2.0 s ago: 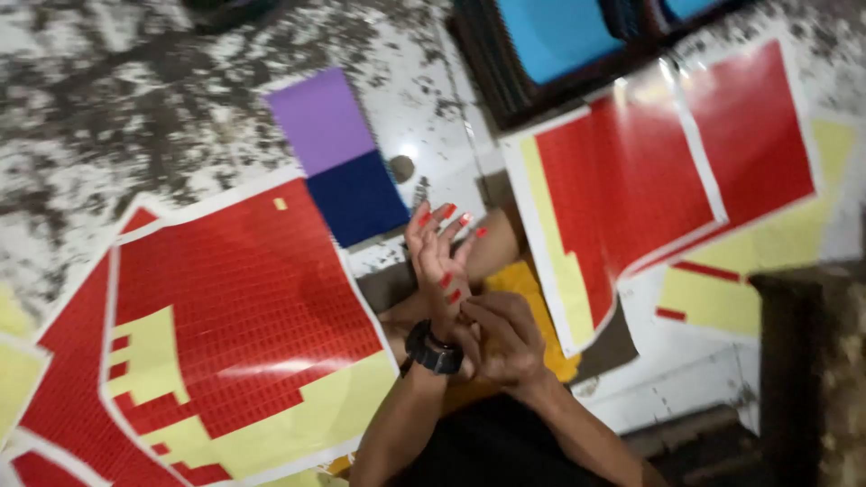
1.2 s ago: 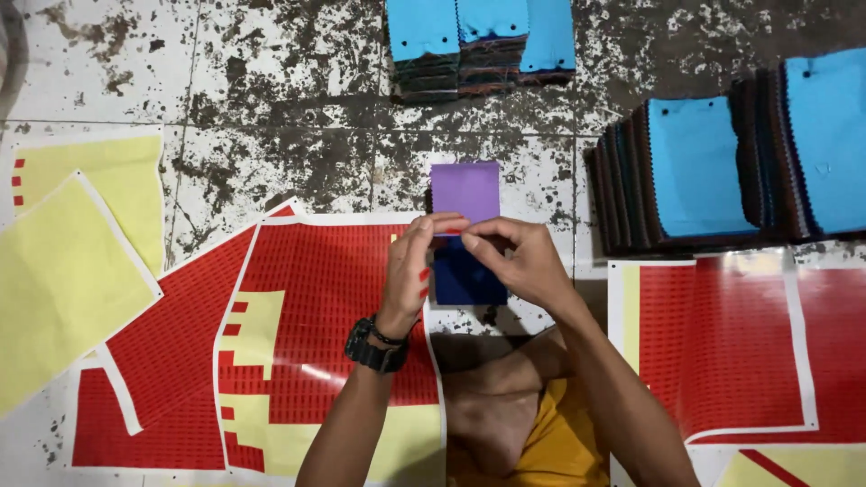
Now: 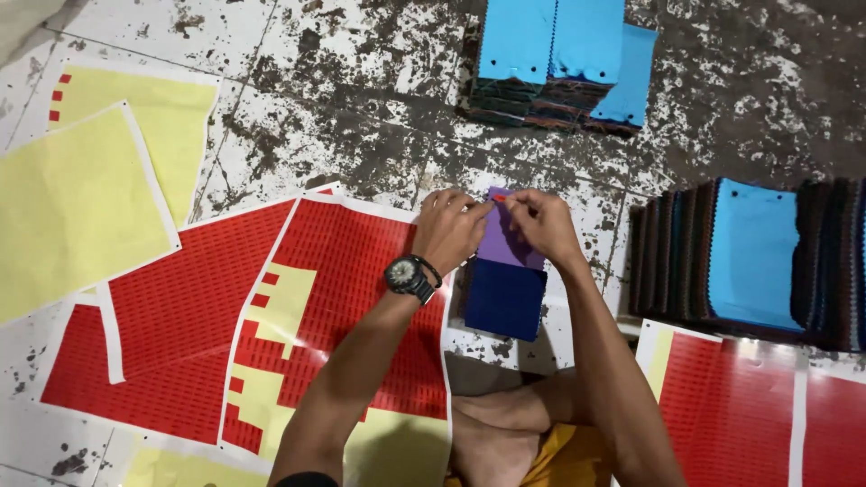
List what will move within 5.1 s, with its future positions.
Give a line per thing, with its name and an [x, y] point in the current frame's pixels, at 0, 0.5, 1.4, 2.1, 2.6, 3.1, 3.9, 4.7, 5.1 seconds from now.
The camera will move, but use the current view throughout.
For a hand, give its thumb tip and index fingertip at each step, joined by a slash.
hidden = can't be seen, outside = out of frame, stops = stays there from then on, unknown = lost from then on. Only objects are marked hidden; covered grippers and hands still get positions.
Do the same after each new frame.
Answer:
left hand: [480, 218]/[489, 206] [484, 213]/[488, 203] [485, 214]/[495, 199] [465, 187]/[473, 168] [476, 189]/[487, 170] [478, 198]/[496, 177] [473, 208]/[493, 199] [470, 190]/[482, 169] [473, 189]/[489, 171]
right hand: [509, 206]/[504, 204] [508, 205]/[503, 204] [513, 202]/[516, 182] [515, 214]/[517, 217] [502, 219]/[501, 214] stops

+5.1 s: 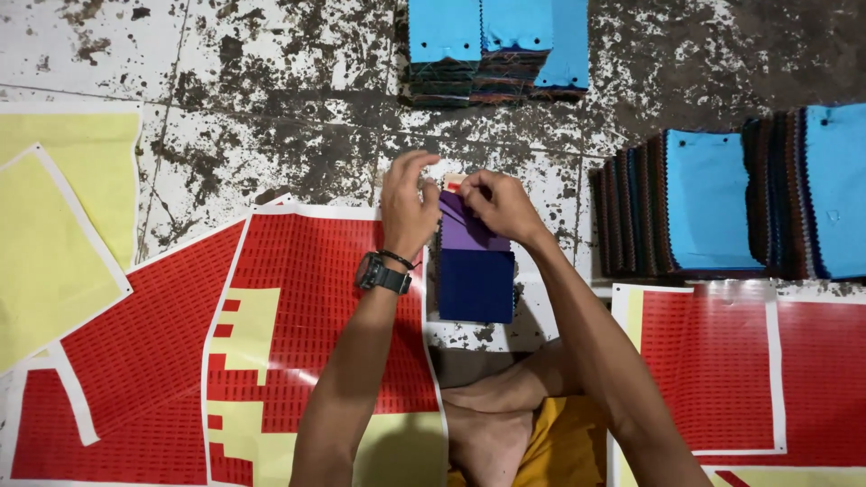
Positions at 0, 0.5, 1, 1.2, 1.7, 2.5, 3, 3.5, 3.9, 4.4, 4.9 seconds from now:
small red sticker: hidden hidden hidden hidden [456, 205] [456, 193] [456, 186] hidden hidden hidden hidden
left hand: [424, 180]/[437, 159] [434, 197]/[449, 188] [426, 179]/[433, 166] [436, 167]/[437, 159] [459, 169]/[445, 159] [435, 196]/[452, 184] [418, 190]/[433, 172] [458, 158]/[460, 150] [445, 153]/[441, 141] [427, 175]/[434, 165] [442, 199]/[446, 192]
right hand: [466, 192]/[462, 194] [464, 198]/[460, 197] [473, 184]/[477, 193] [467, 217]/[473, 214] [465, 207]/[459, 209] [467, 197]/[463, 190] [477, 181]/[480, 190] [456, 211]/[447, 209] [456, 215]/[453, 215] [467, 197]/[465, 198] [472, 193]/[470, 191]

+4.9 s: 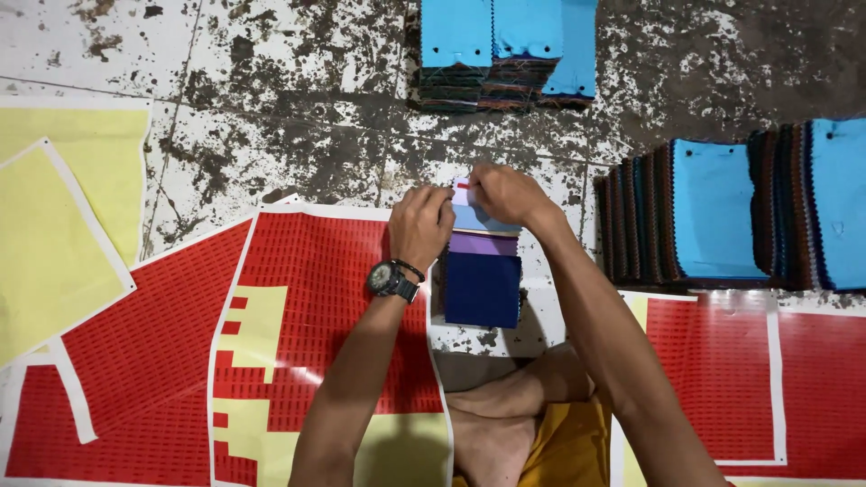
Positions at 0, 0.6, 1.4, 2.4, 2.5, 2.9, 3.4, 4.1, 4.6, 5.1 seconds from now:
small red sticker: hidden hidden hidden hidden hidden hidden hidden [441, 197] [463, 194] [467, 196]
left hand: [447, 202]/[452, 195] [440, 203]/[452, 188] [430, 182]/[439, 172] [456, 157]/[468, 149] [455, 156]/[468, 149] [440, 150]/[454, 146] [453, 157]/[460, 155] [429, 170]/[426, 160] [454, 177]/[451, 165] [446, 196]/[453, 176]
right hand: [477, 197]/[475, 195] [478, 189]/[489, 192] [481, 192]/[490, 205] [464, 223]/[456, 220] [461, 225]/[454, 222] [462, 218]/[458, 215] [464, 219]/[462, 225] [481, 188]/[473, 190] [474, 201]/[483, 178] [476, 201]/[487, 177]

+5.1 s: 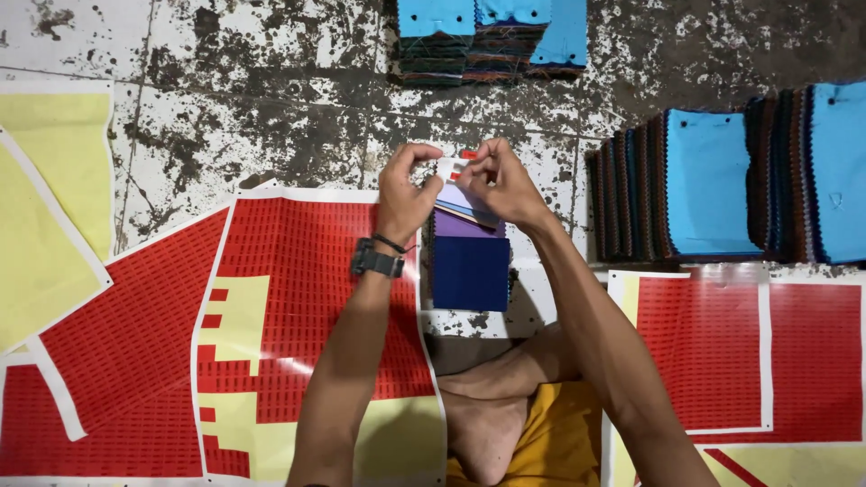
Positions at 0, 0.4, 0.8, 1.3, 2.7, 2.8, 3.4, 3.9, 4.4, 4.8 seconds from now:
small red sticker: [468, 154] [467, 156] [465, 155] [486, 141] [465, 148] [458, 158] [452, 145] [450, 142] [461, 138] [466, 137]
left hand: [433, 177]/[440, 155] [440, 199]/[448, 189] [444, 207]/[447, 193] [439, 181]/[444, 185] [441, 181]/[444, 173] [441, 181]/[444, 175] [442, 179]/[447, 170] [442, 178]/[448, 171] [444, 169]/[446, 168] [452, 172]/[452, 165]
right hand: [465, 181]/[476, 156] [467, 183]/[474, 157] [466, 205]/[477, 160] [483, 174]/[502, 149] [461, 173]/[473, 151] [459, 175]/[466, 162] [459, 178]/[458, 152] [458, 175]/[458, 147] [463, 175]/[466, 144] [467, 177]/[470, 145]

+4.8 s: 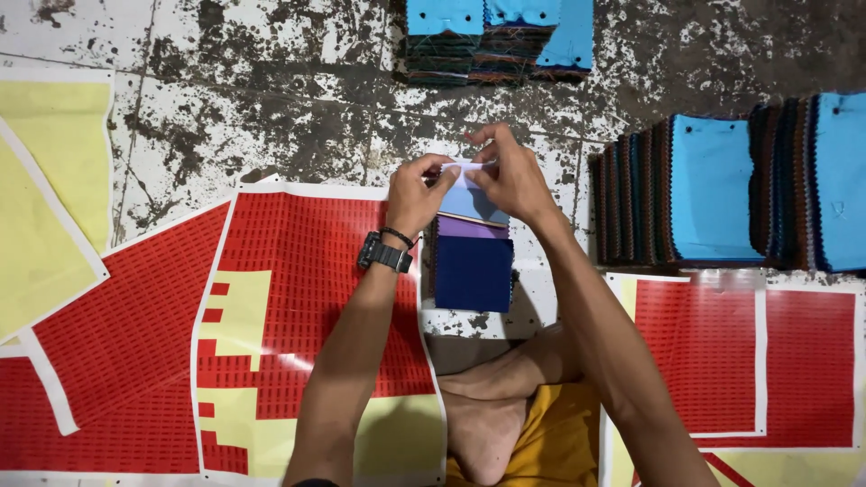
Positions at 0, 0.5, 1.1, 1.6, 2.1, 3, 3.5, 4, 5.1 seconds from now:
small red sticker: [470, 137] [485, 140] [460, 150] [463, 146] [461, 132] hidden hidden [464, 154] [454, 166]
small red sticker: hidden [503, 187] [470, 193] [462, 182] [455, 167] [448, 164] [448, 164] hidden hidden
left hand: [455, 172]/[455, 164] [450, 211]/[443, 215] [448, 190]/[456, 174] [452, 192]/[457, 186] [437, 184]/[431, 164] [438, 184]/[447, 172] [436, 184]/[443, 168] [447, 196]/[445, 191] [435, 184]/[446, 171]
right hand: [470, 177]/[474, 144] [511, 132]/[494, 146] [485, 142]/[467, 156] [470, 168]/[473, 152] [468, 171]/[470, 137] [458, 169]/[452, 138] [472, 161]/[468, 139] [463, 173]/[469, 164] [475, 170]/[472, 166]

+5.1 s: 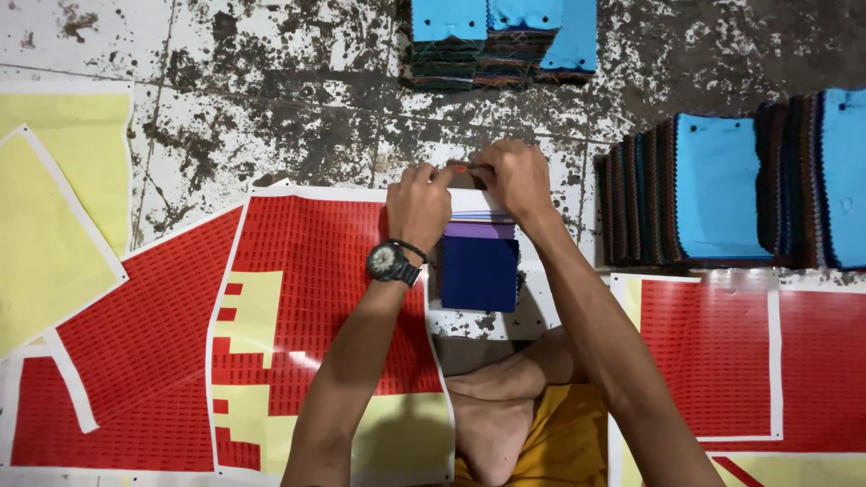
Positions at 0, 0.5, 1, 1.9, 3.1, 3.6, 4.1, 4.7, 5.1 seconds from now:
red sticker sheet: [695, 357] [695, 357] [695, 357] [695, 357] [695, 357] [669, 362] [677, 365] stops
left hand: [441, 186]/[452, 173] [441, 178]/[463, 180] [440, 178]/[454, 185] [451, 200]/[463, 185] [638, 423]/[650, 367] [617, 435]/[643, 381] [620, 439]/[646, 386] [616, 396]/[630, 377] [617, 394]/[620, 355]
right hand: [480, 172]/[478, 167] [477, 211]/[483, 198] [481, 215]/[473, 175] [468, 314]/[471, 279] [647, 402]/[663, 405] [629, 409]/[643, 415] [626, 409]/[635, 414] [615, 398]/[633, 401] [601, 412]/[614, 398]

